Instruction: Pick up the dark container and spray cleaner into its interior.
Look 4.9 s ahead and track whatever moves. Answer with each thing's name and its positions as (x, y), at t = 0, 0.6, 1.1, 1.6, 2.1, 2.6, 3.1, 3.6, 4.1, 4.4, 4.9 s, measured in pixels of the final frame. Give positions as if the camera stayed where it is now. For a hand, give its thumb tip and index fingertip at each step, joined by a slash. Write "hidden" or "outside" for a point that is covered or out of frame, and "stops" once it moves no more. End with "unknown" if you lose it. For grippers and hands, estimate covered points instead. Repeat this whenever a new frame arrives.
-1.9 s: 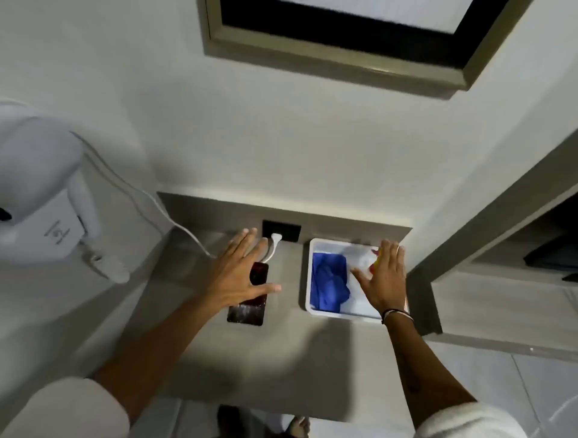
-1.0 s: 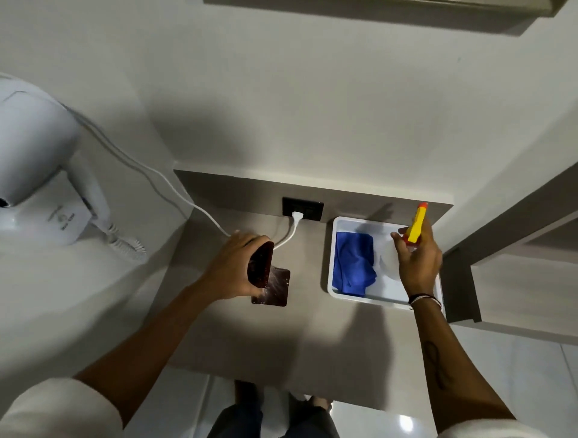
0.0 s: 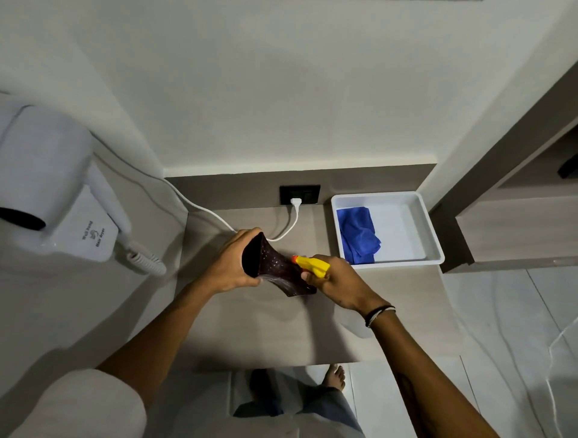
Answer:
dark red hourglass-shaped vase: (277, 266) (268, 270) (274, 269) (278, 271) (270, 268) (277, 272) (276, 274) (272, 282) (278, 279) (278, 278) (287, 276)
spray bottle with yellow trigger head: (339, 294) (355, 296) (332, 296) (344, 299) (354, 303) (351, 303) (343, 304) (355, 305) (349, 307) (343, 306) (377, 302)
left hand: (262, 283)/(262, 233) (257, 245)/(243, 237) (262, 285)/(254, 236) (261, 287)/(254, 231) (256, 262)/(244, 247) (273, 282)/(248, 237) (257, 293)/(252, 240) (263, 261)/(238, 245) (272, 311)/(248, 259) (262, 306)/(255, 261) (276, 298)/(267, 244)
right hand: (301, 273)/(300, 267) (318, 270)/(323, 271) (295, 276)/(292, 261) (309, 277)/(313, 274) (316, 279)/(327, 282) (314, 280)/(322, 282) (303, 282)/(305, 283) (319, 282)/(329, 283) (311, 285)/(303, 281) (304, 285)/(297, 270) (358, 274)/(353, 264)

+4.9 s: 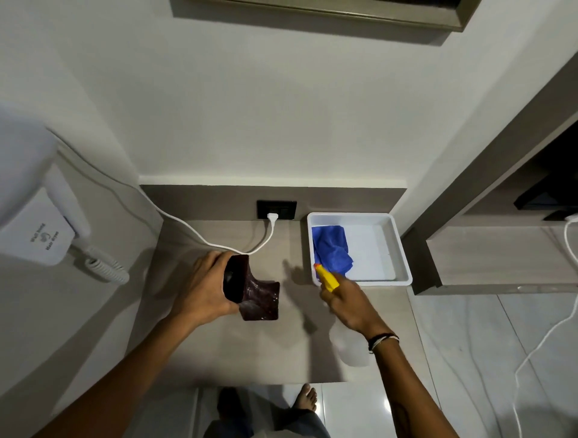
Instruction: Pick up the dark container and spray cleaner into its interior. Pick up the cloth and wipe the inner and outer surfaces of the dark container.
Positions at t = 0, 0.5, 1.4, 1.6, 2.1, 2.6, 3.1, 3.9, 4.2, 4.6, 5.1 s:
dark red hourglass-shaped vase: (251, 290) (264, 276) (265, 276) (265, 275) (265, 273) (262, 277) (250, 288) (248, 287) (240, 283) (232, 283) (243, 286)
spray bottle with yellow trigger head: (344, 321) (378, 236) (381, 244) stops
blue cloth: (331, 249) (331, 249) (331, 249) (331, 249) (329, 245) (328, 242) (286, 296) (279, 296) (255, 291) (248, 288) (274, 288)
left hand: (239, 312)/(236, 257) (266, 300)/(254, 247) (271, 297)/(249, 245) (273, 298)/(249, 246) (274, 292)/(253, 242) (263, 297)/(254, 249) (238, 308)/(236, 259) (233, 308)/(235, 257) (234, 308)/(236, 260) (229, 309)/(231, 265) (229, 309)/(231, 258)
right hand: (324, 291)/(321, 281) (379, 224)/(382, 212) (346, 240)/(353, 217) (322, 254)/(327, 228) (316, 255)/(323, 230) (333, 251)/(330, 232) (296, 309)/(301, 276) (280, 323)/(286, 286) (257, 319)/(262, 279) (249, 319)/(254, 279) (282, 311)/(277, 278)

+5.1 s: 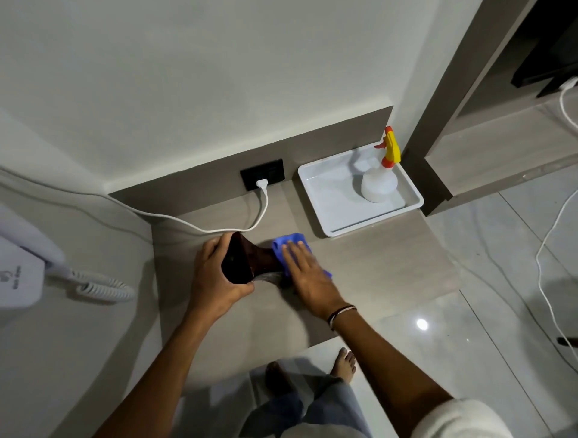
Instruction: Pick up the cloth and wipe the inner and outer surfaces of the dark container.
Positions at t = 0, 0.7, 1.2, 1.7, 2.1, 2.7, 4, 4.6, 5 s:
blue cloth: (289, 253) (308, 265) (291, 259) (266, 260) (261, 257) (311, 273) (295, 254) stops
left hand: (251, 288)/(234, 237) (265, 280)/(225, 233) (255, 288)/(233, 238) (257, 289)/(237, 249) (255, 287)/(236, 249) (254, 273)/(225, 253) (254, 291)/(228, 242) (256, 290)/(232, 242) (255, 288)/(232, 239)
right hand: (304, 273)/(289, 242) (314, 263)/(299, 246) (306, 270)/(302, 236) (279, 288)/(269, 249) (274, 283)/(262, 243) (314, 274)/(304, 251) (304, 280)/(292, 247) (306, 287)/(293, 249) (308, 277)/(292, 248)

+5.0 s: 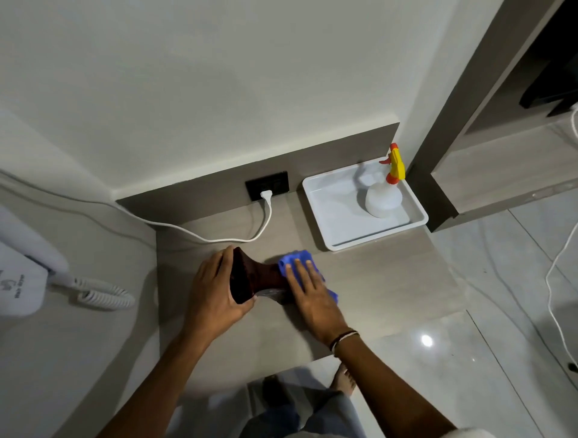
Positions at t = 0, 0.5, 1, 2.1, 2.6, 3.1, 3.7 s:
dark red hourglass-shaped vase: (259, 275) (257, 279) (257, 274) (252, 274) (254, 266) (272, 258) (283, 254)
blue cloth: (296, 268) (304, 282) (282, 270) (291, 268) (292, 262) (329, 209) (331, 211)
left hand: (255, 302)/(234, 251) (255, 293)/(218, 244) (256, 294)/(237, 256) (248, 299)/(228, 264) (253, 286)/(232, 244) (295, 284)/(247, 237) (313, 272)/(264, 235)
right hand: (308, 292)/(293, 262) (310, 280)/(302, 255) (295, 300)/(292, 259) (302, 297)/(290, 259) (306, 285)/(289, 256) (343, 228)/(336, 193) (327, 224)/(328, 200)

